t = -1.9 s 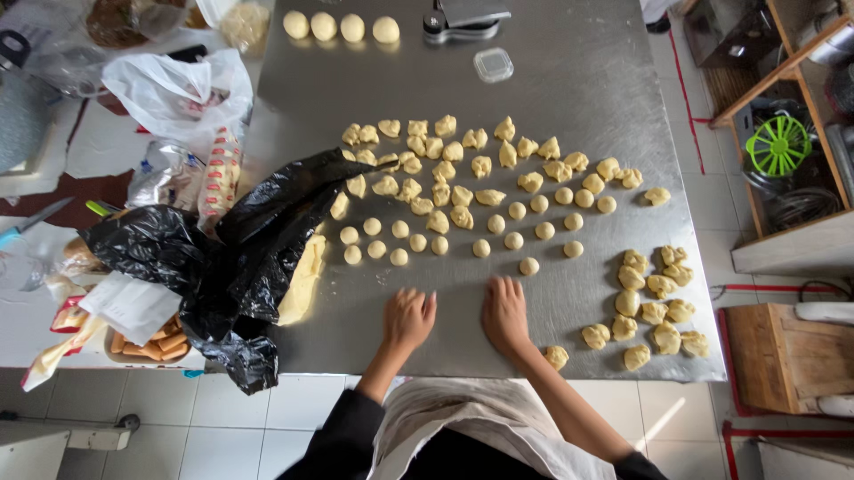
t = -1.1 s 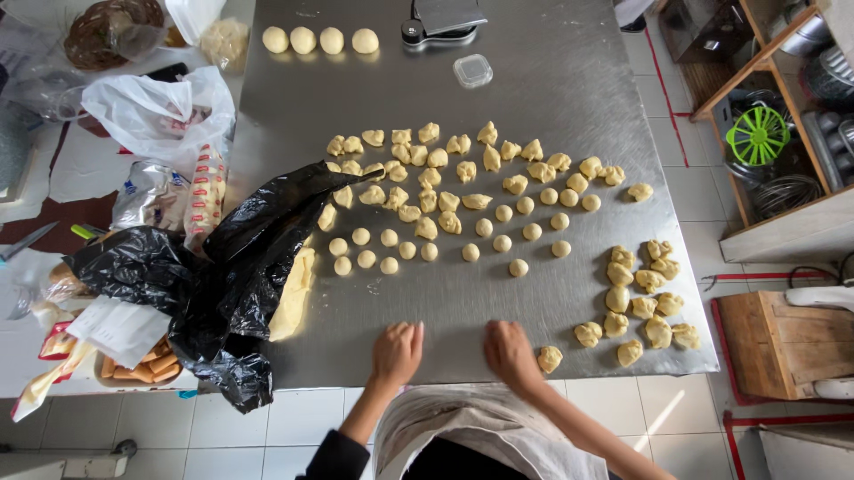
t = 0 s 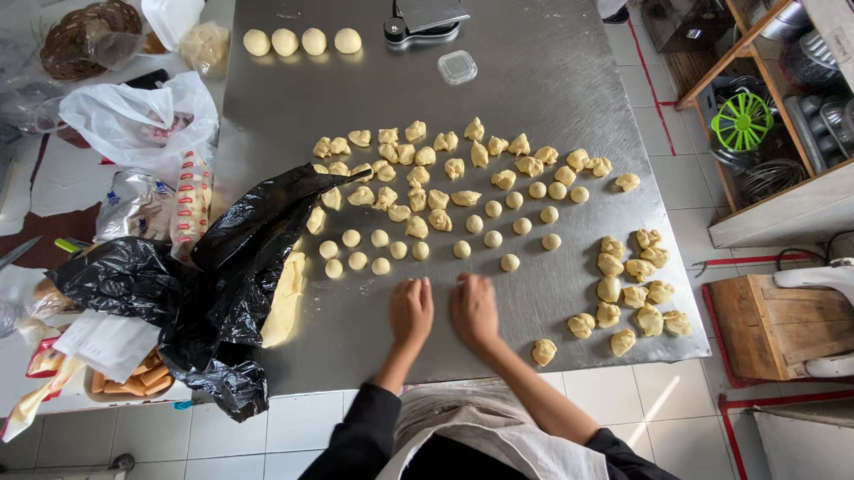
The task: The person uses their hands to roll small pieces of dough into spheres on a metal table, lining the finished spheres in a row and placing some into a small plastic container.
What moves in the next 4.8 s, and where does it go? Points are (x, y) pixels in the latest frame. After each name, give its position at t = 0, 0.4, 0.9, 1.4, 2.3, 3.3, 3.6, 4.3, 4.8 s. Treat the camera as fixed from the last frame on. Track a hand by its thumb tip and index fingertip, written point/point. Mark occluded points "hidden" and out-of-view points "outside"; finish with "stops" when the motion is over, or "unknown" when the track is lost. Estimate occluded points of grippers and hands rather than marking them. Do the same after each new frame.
small dough ball: (580, 325) (580, 325) (580, 325) (580, 325) hidden (495, 295) (500, 331) (515, 323) (525, 317)
left hand: (431, 282)/(424, 297) (434, 283)/(427, 296) (441, 293)/(433, 307) (444, 318)/(433, 327) (450, 274)/(443, 247) (438, 309)/(440, 299) (415, 328)/(403, 336) (442, 319)/(432, 330) (418, 308)/(409, 319)
right hand: (462, 293)/(464, 283) (463, 296)/(466, 284) (447, 314)/(449, 298) (466, 331)/(466, 319) (508, 243)/(521, 232) (503, 275)/(507, 263) (496, 323)/(500, 322) (494, 312)/(496, 311) (531, 298)/(534, 294)

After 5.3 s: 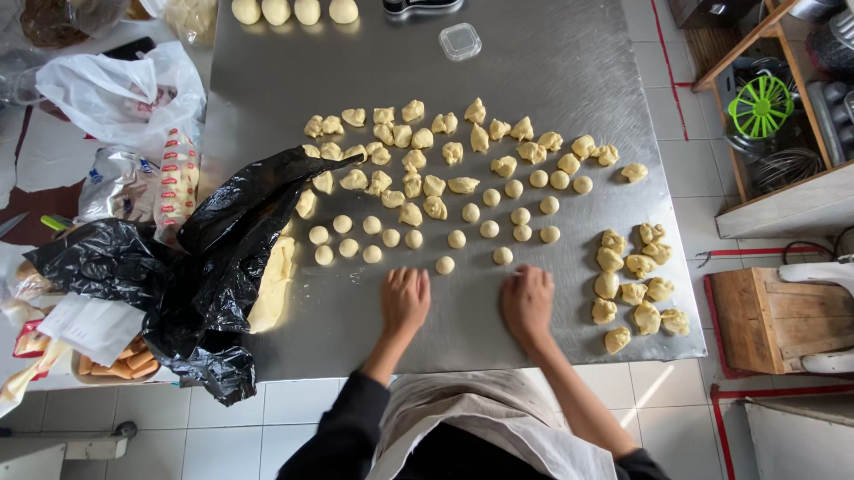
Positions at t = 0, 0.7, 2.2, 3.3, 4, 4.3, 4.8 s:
small dough ball: hidden hidden hidden (376, 329) (409, 351) (388, 325) (362, 297)
small dough ball: hidden hidden hidden (493, 299) (497, 303) (487, 306) (442, 309)
left hand: (424, 274)/(418, 289) (413, 299)/(405, 315) (440, 292)/(421, 272) (383, 314)/(364, 306) (409, 321)/(405, 327) (393, 305)/(381, 305) (378, 297)/(363, 285)
right hand: (510, 288)/(516, 279) (525, 300)/(524, 296) (471, 314)/(488, 282) (486, 312)/(486, 276) (485, 314)/(486, 285) (479, 314)/(474, 290) (435, 277)/(448, 248)

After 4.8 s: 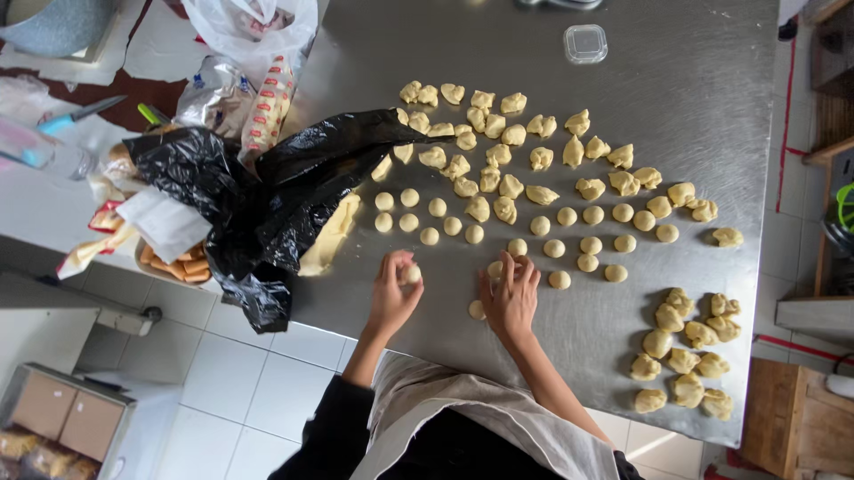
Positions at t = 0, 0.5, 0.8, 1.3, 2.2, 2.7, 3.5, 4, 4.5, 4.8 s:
black plastic bag: (260, 197) (260, 197) (260, 197) (260, 197) (260, 197) (260, 197) (326, 172) (237, 203) (241, 208) (241, 208)
small dough ball: (495, 269) hidden hidden hidden outside outside stops
small dough ball: (411, 273) hidden hidden hidden outside outside outside stops
small dough ball: (478, 309) (478, 309) (479, 310) (446, 183) outside outside stops
small dough ball: (428, 236) (431, 233) hidden hidden outside stops
small dough ball: (410, 197) (410, 197) (410, 197) (410, 197) (410, 197) (410, 197) (410, 197) (413, 204) (420, 170) (450, 32)
left hand: (421, 278)/(411, 262) (442, 245)/(421, 225) (444, 251)/(433, 232) (411, 83)/(410, 45) outside (371, 2)/outside (410, 122)/(410, 100) (269, 170)/(243, 127) (396, 245)/(386, 230) (397, 288)/(369, 265)
right hand: (481, 277)/(503, 254) (499, 311)/(503, 280) (471, 323)/(469, 296) (493, 184)/(492, 157) outside (399, 3)/outside (448, 147)/(449, 122) (423, 223)/(409, 198) (431, 178)/(424, 160) (449, 41)/(461, 19)

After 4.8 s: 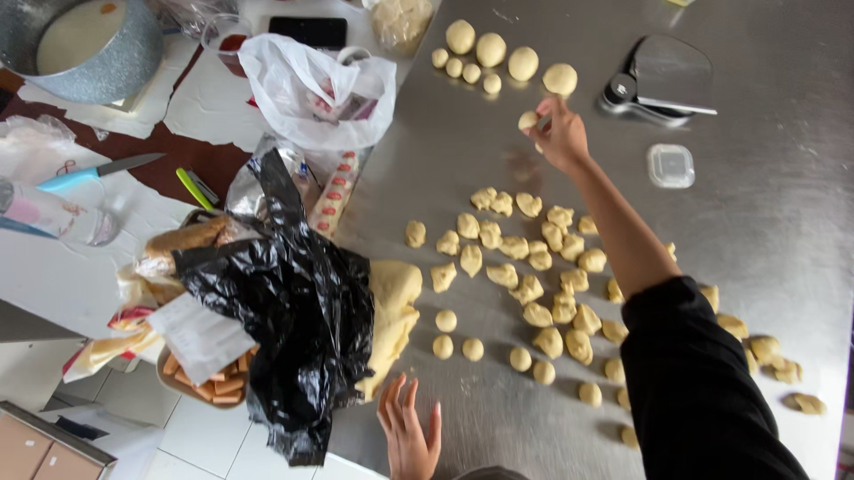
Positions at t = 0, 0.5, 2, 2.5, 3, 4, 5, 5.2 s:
small dough ball: (528, 121) (525, 104) hidden hidden hidden (525, 102) stops
small dough ball: (446, 320) (446, 320) (446, 320) (446, 320) (500, 245) (589, 124) (589, 122) (585, 117)
small dough ball: (443, 347) (443, 347) (436, 338) hidden hidden (544, 109) stops
small dough ball: (472, 349) (472, 349) hidden (463, 329) (500, 250) (563, 116) stops
right hand: (523, 127)/(541, 107) (524, 119)/(527, 92) (424, 351)/(427, 331) (436, 348)/(441, 302) (483, 278)/(473, 258) (575, 124)/(588, 100) (582, 127)/(597, 107) (575, 129)/(570, 111)

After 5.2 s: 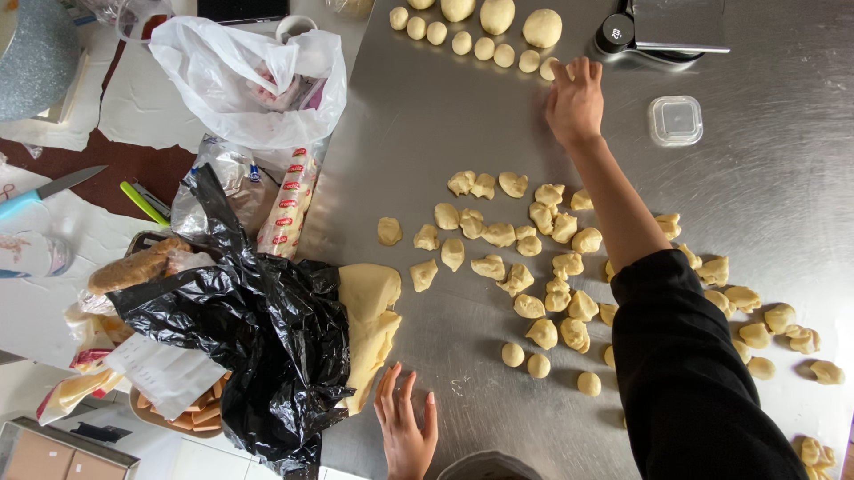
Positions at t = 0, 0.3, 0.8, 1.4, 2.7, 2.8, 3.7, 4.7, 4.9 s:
small clear plastic container: (675, 120) (675, 120) (675, 120) (675, 120) (675, 120) (671, 131) (674, 131) (748, 106) (748, 106)
right hand: (561, 87)/(554, 66) (518, 82)/(517, 51) (455, 75)/(468, 48) (477, 270)/(490, 236) (617, 116)/(647, 85) (634, 132)/(653, 107) (664, 136)/(692, 119) (682, 157)/(726, 135) (601, 256)/(612, 232)

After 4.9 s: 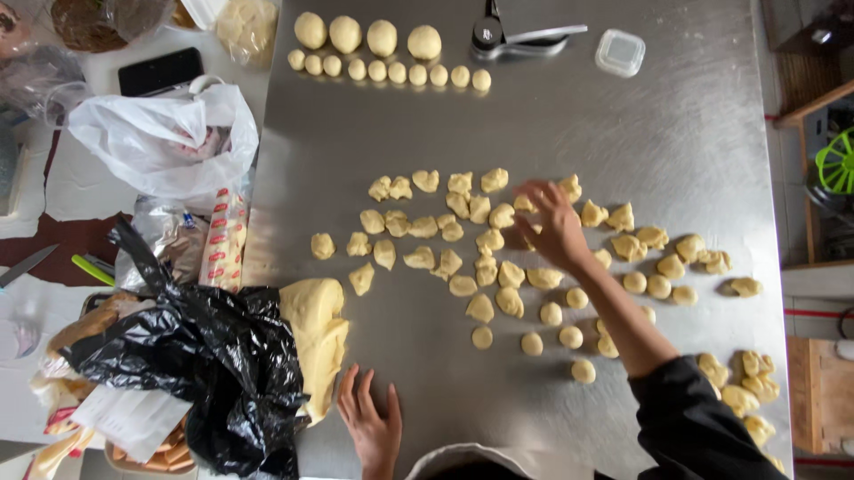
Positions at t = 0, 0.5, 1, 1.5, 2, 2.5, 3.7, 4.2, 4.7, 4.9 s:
small dough ball: (482, 337) (470, 333) (469, 329) (470, 330) (472, 332) (476, 341) (482, 338) (483, 339) (487, 311) (544, 141)
small dough ball: (531, 344) (531, 344) (531, 344) (531, 344) (504, 307) (496, 74) (502, 78) stops
small dough ball: (571, 336) (549, 335) (526, 334) (534, 351) hidden hidden (523, 80) stops
small dough ball: (551, 315) (551, 315) (551, 315) (551, 315) (551, 315) (551, 315) (569, 323) (504, 346) hidden hidden
left hand: (388, 386)/(368, 372) (486, 348)/(469, 322) (476, 337)/(469, 325) (476, 339)/(472, 325) (477, 342)/(471, 327) (481, 347)/(473, 329) (491, 347)/(480, 332) (484, 348)/(482, 327) (446, 334)/(445, 319) (447, 339)/(445, 323)
right hand: (518, 220)/(520, 195) (527, 314)/(531, 295) (515, 351)/(516, 320) (537, 371)/(524, 328) (521, 291)/(516, 282) (492, 85)/(501, 63) (571, 320)/(579, 302) (498, 356)/(497, 336) (502, 323)/(497, 303) (548, 151)/(548, 135)

